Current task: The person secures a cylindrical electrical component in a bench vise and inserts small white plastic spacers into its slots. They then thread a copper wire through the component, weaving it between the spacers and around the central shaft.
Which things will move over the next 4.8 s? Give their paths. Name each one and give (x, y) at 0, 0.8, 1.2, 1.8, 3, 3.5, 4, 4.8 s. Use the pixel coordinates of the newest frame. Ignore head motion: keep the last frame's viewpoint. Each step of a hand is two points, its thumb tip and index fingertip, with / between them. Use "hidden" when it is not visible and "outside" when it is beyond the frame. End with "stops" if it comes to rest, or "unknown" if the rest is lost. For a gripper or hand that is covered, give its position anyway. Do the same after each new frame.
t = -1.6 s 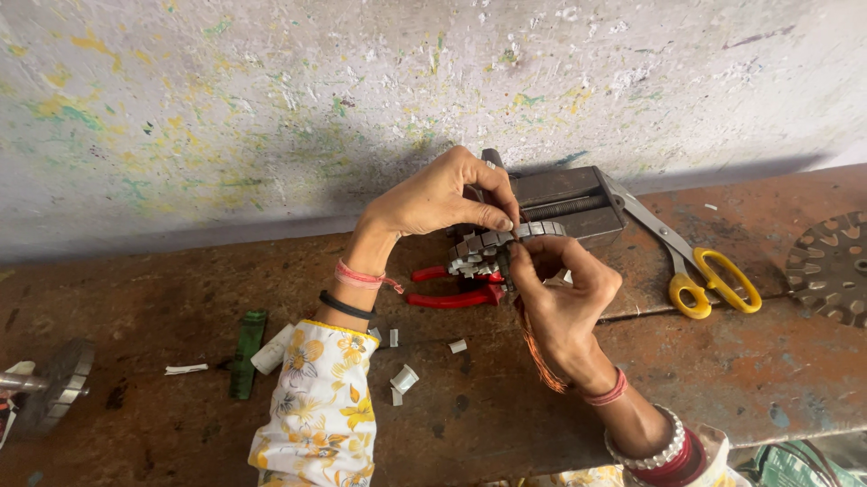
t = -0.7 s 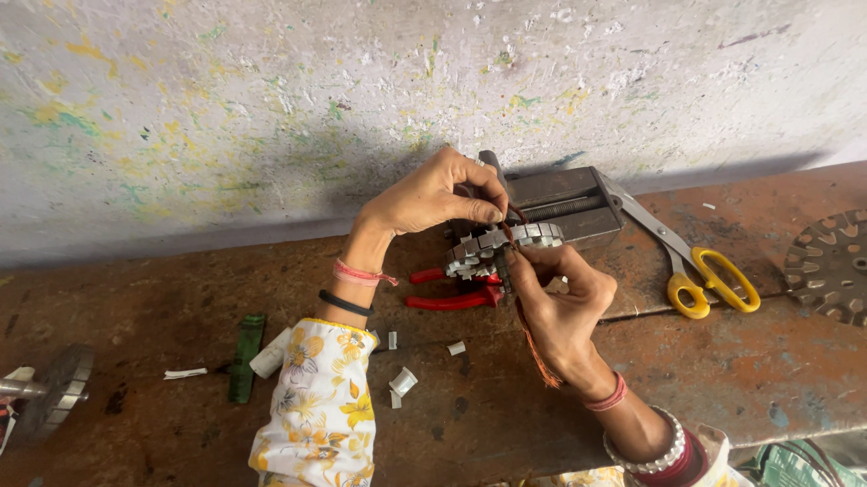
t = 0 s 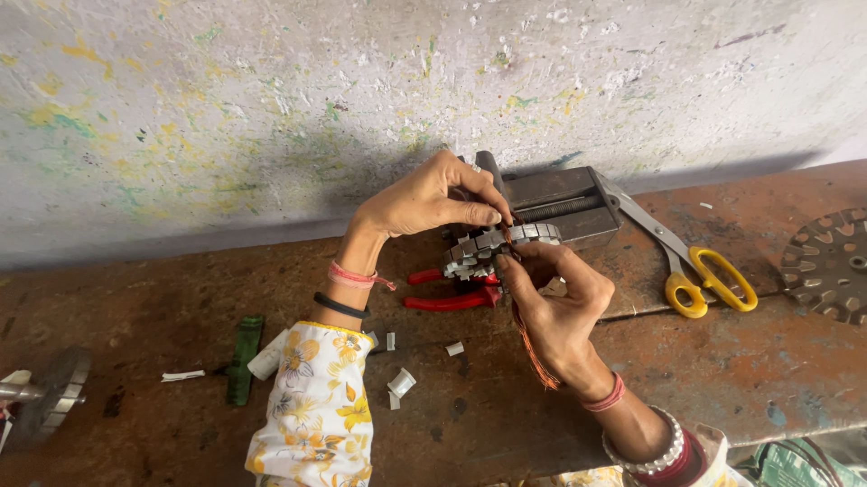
right hand: (506, 257)/(518, 249) (515, 243)/(517, 224) (517, 239)/(519, 230) (504, 259)/(515, 246) (515, 258)/(518, 253) (512, 257)/(519, 255) (517, 259)/(523, 231) (518, 264)/(517, 254)

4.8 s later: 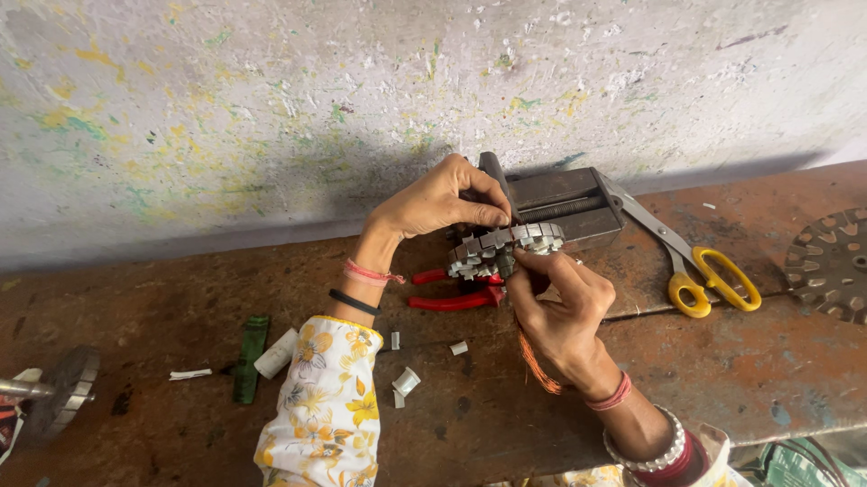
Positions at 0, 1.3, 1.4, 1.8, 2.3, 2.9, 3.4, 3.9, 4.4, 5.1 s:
copper wire coil: (532, 363) (530, 367) (530, 366) (531, 379) (535, 394) (523, 377) (529, 374) (535, 374) (532, 379) (527, 375)
left hand: (504, 227)/(509, 221) (502, 231)/(508, 222) (503, 231)/(509, 220) (505, 223)/(513, 211) (505, 225)/(514, 213) (503, 228)/(527, 199) (505, 228)/(527, 211) (506, 229)/(518, 218) (504, 228)/(520, 219) (496, 225)/(514, 227)
right hand: (522, 263)/(520, 254) (505, 269)/(517, 254) (503, 265)/(515, 249) (507, 287)/(509, 278) (510, 321)/(510, 308) (519, 267)/(547, 256) (530, 282)/(536, 249) (560, 298)/(539, 265) (528, 267)/(524, 263) (525, 275)/(521, 265)

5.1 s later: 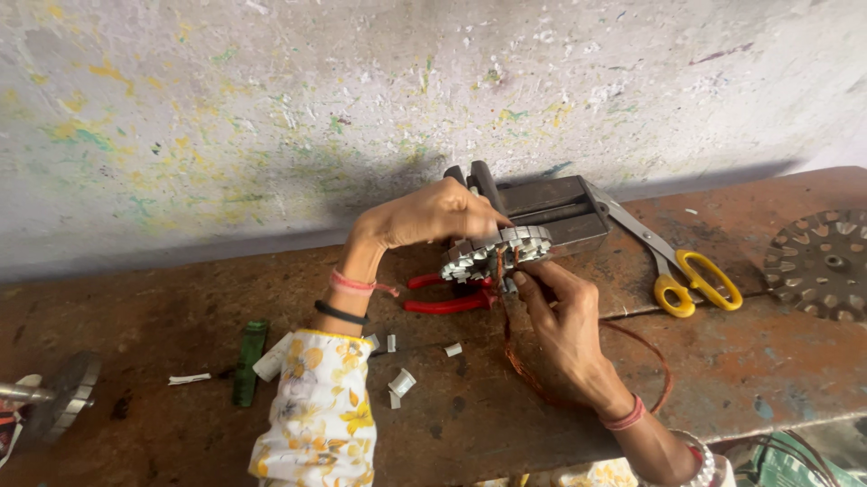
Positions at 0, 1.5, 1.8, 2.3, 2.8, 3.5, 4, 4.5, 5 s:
copper wire coil: (520, 371) (522, 374) (653, 357) (662, 353) (659, 351) (658, 353) (665, 352) (665, 350) (659, 359)
left hand: (490, 225)/(508, 228) (496, 257)/(503, 237) (501, 259)/(503, 237) (499, 259)/(503, 235) (507, 259)/(497, 231) (512, 257)/(496, 229) stops
right hand: (518, 274)/(514, 265) (492, 288)/(521, 254) (497, 276)/(514, 257) (508, 282)/(509, 273) (506, 285)/(508, 276) (505, 287)/(508, 278) (523, 277)/(522, 271) (523, 280)/(520, 278) (531, 300)/(527, 284)

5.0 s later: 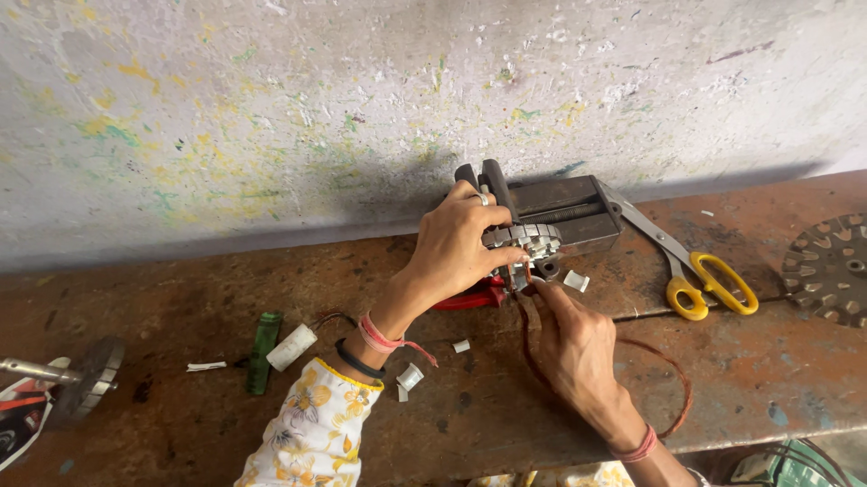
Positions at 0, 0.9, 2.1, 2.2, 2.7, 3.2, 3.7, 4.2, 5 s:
copper wire coil: (668, 360) (662, 360) (659, 361) (658, 360) (657, 363) (657, 361) (577, 409) (594, 334) (599, 317)
left hand: (523, 259)/(508, 225) (520, 254)/(507, 225) (523, 255)/(509, 224) (524, 254)/(509, 224) (517, 270)/(524, 191) (524, 298)/(529, 290) (535, 291)/(528, 292) (534, 269)/(518, 263) (526, 265)/(510, 259)
right hand: (540, 298)/(536, 283) (537, 299)/(535, 286) (538, 301)/(534, 294) (538, 301)/(533, 294) (537, 304)/(532, 295) (550, 316)/(544, 308) (568, 315)/(566, 292) (528, 221)/(512, 227) (516, 226)/(506, 221)

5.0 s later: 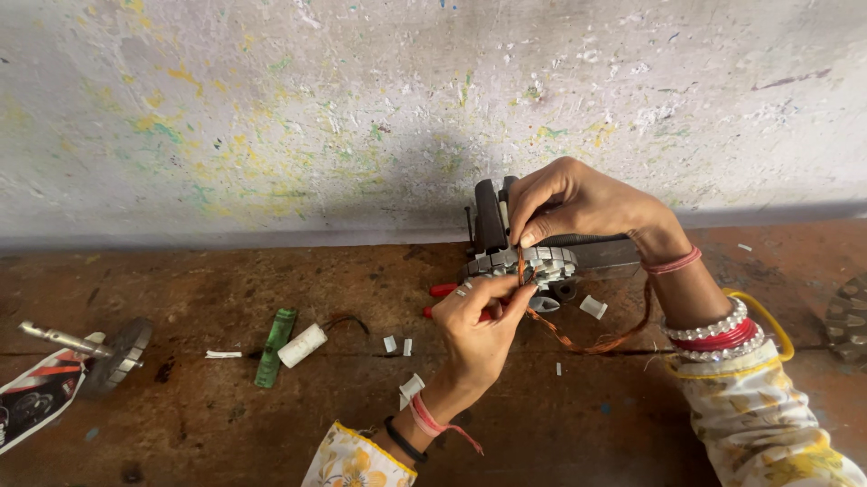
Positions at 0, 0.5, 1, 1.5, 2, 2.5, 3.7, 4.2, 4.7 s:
left hand: (530, 287)/(514, 280) (529, 277)/(516, 276) (524, 268)/(513, 278) (523, 269)/(514, 279) (522, 269)/(511, 281) (529, 275)/(512, 280) (526, 278)/(514, 280) stops

